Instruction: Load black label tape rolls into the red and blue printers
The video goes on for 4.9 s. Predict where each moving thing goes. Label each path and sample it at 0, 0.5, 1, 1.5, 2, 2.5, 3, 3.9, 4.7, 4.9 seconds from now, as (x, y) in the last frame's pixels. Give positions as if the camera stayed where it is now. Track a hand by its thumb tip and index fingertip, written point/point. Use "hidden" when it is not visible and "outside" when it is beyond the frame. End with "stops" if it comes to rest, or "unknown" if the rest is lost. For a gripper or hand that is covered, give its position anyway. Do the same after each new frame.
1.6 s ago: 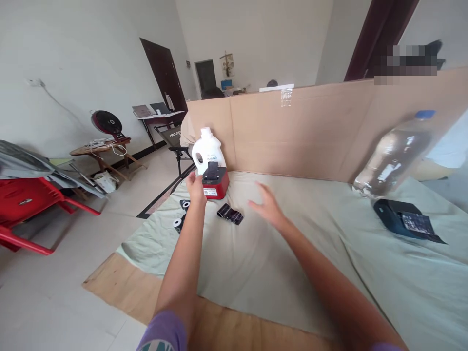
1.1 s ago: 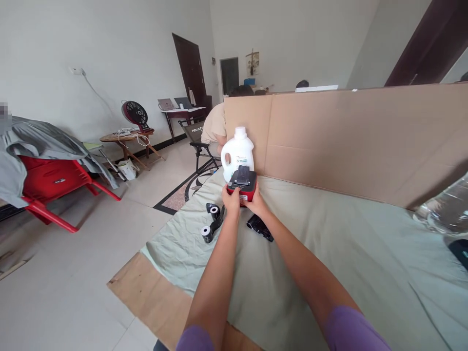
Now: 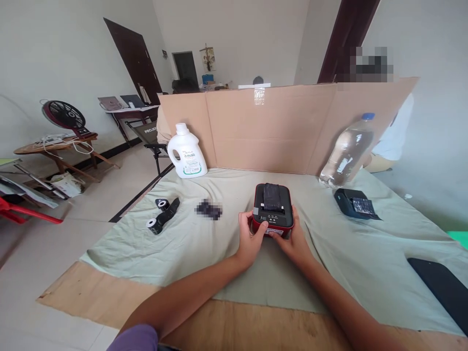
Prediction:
left hand: (264, 223)/(256, 216) (261, 222)/(253, 213) (261, 223)/(255, 212) (261, 224)/(253, 218) (259, 223)/(255, 209) (263, 227)/(259, 203) (262, 226)/(250, 197) (262, 225)/(255, 199) stops
right hand: (271, 231)/(292, 204) (270, 231)/(289, 205) (270, 232)/(288, 206) (269, 232)/(287, 207) (270, 232)/(286, 206) (271, 232)/(290, 205) (272, 232)/(290, 205) (278, 202)/(272, 199) (267, 205)/(266, 203) (271, 205)/(268, 204)

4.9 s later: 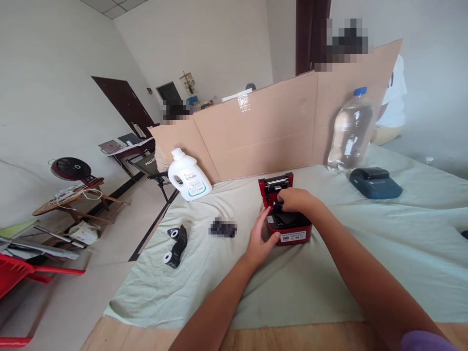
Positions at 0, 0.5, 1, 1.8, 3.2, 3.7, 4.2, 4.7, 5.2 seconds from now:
black label tape roll: (279, 208) (281, 189) (271, 188) (273, 174) (272, 164) (257, 175) (239, 188) (186, 178) (172, 183)
left hand: (278, 232)/(268, 208) (277, 192)/(273, 203) (266, 194)/(262, 208) (267, 195)/(267, 208) (264, 199)/(262, 194) (244, 191)/(232, 176) (234, 184)/(235, 182) (188, 180)/(185, 188) (172, 185)/(173, 192)
right hand: (286, 209)/(282, 207) (285, 195)/(285, 194) (275, 187)/(266, 183) (279, 179)/(275, 169) (279, 172)/(278, 163) (268, 181)/(265, 171) (256, 196)/(244, 182) (231, 257)/(226, 259) (224, 336)/(215, 345)

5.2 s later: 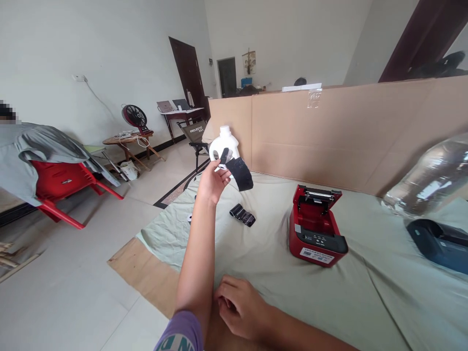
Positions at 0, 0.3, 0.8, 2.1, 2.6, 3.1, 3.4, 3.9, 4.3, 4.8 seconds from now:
black label tape roll: (224, 159) (217, 159) (219, 161) (229, 182) (241, 220) (248, 238) (252, 242) (259, 247) (257, 248) (254, 269)
left hand: (223, 160)/(219, 166) (218, 160)/(217, 163) (222, 161)/(223, 158) (231, 182)/(231, 174) (245, 224)/(240, 209) (250, 243)/(244, 227) (256, 252)/(250, 235) (260, 257)/(257, 235) (256, 261)/(248, 237) (254, 291)/(264, 254)
right hand: (224, 305)/(216, 308) (221, 308)/(214, 311) (224, 305)/(214, 306) (233, 273)/(228, 272) (254, 233)/(254, 238) (258, 244)/(258, 247) (259, 247)/(262, 253) (262, 254)/(255, 232) (258, 263)/(255, 240) (255, 277)/(250, 235)

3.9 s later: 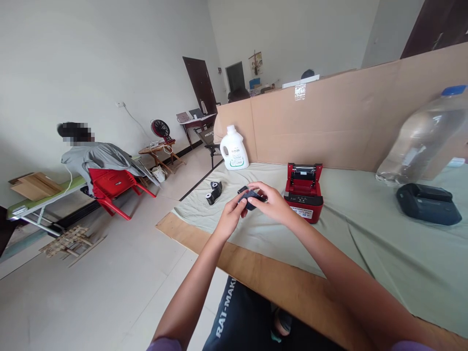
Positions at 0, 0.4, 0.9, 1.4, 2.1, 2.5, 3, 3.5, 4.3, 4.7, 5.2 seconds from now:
black label tape roll: (249, 196) (247, 195) (246, 208) (244, 207) (248, 214) (247, 216) (243, 209) (246, 209) (242, 209) stops
left hand: (248, 198)/(250, 192) (245, 201)/(242, 190) (247, 222)/(249, 195) (251, 223)/(250, 193) (255, 234)/(255, 195) (255, 235)/(253, 200) (245, 215)/(246, 200) (245, 216)/(247, 204) (251, 216)/(248, 205) (234, 201)/(243, 204) (239, 205)/(243, 203)
right hand: (251, 199)/(247, 187) (248, 203)/(247, 191) (246, 212)/(244, 190) (248, 212)/(244, 197) (253, 217)/(246, 200) (257, 218)/(245, 204) (247, 214)/(240, 200) (245, 213)/(245, 211) (248, 210)/(239, 200) (244, 216)/(233, 205) (247, 211)/(238, 199)

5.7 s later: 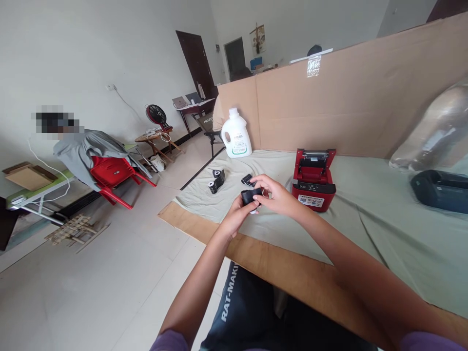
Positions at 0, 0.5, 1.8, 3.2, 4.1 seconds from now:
black label tape roll: (249, 197) (245, 198) (246, 201) (204, 179) (203, 182)
left hand: (259, 201)/(257, 195) (248, 212)/(244, 186) (247, 204)/(248, 199) (205, 178)/(204, 179) (204, 182)/(203, 181)
right hand: (256, 198)/(250, 185) (250, 205)/(244, 192) (251, 201)/(248, 193) (250, 212)/(246, 207) (251, 212)/(247, 208)

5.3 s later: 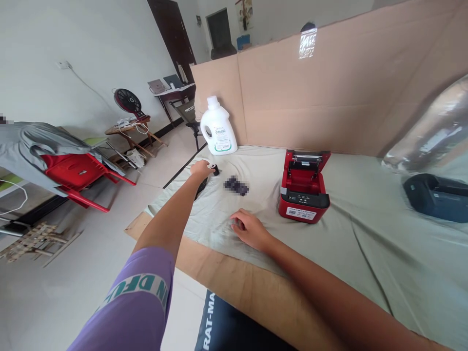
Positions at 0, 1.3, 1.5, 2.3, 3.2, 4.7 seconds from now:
black label tape roll: (205, 175) (237, 181) (268, 166) (272, 168) (285, 188) (294, 191)
left hand: (215, 171)/(211, 166) (245, 185)/(234, 162) (275, 171)/(264, 145) (278, 181)/(273, 166) (290, 200)/(286, 188) (276, 183)/(278, 192)
right hand: (234, 227)/(229, 223) (263, 182)/(260, 176) (303, 158)/(300, 154) (335, 146)/(308, 152) (285, 192)/(283, 180) (292, 180)/(305, 183)

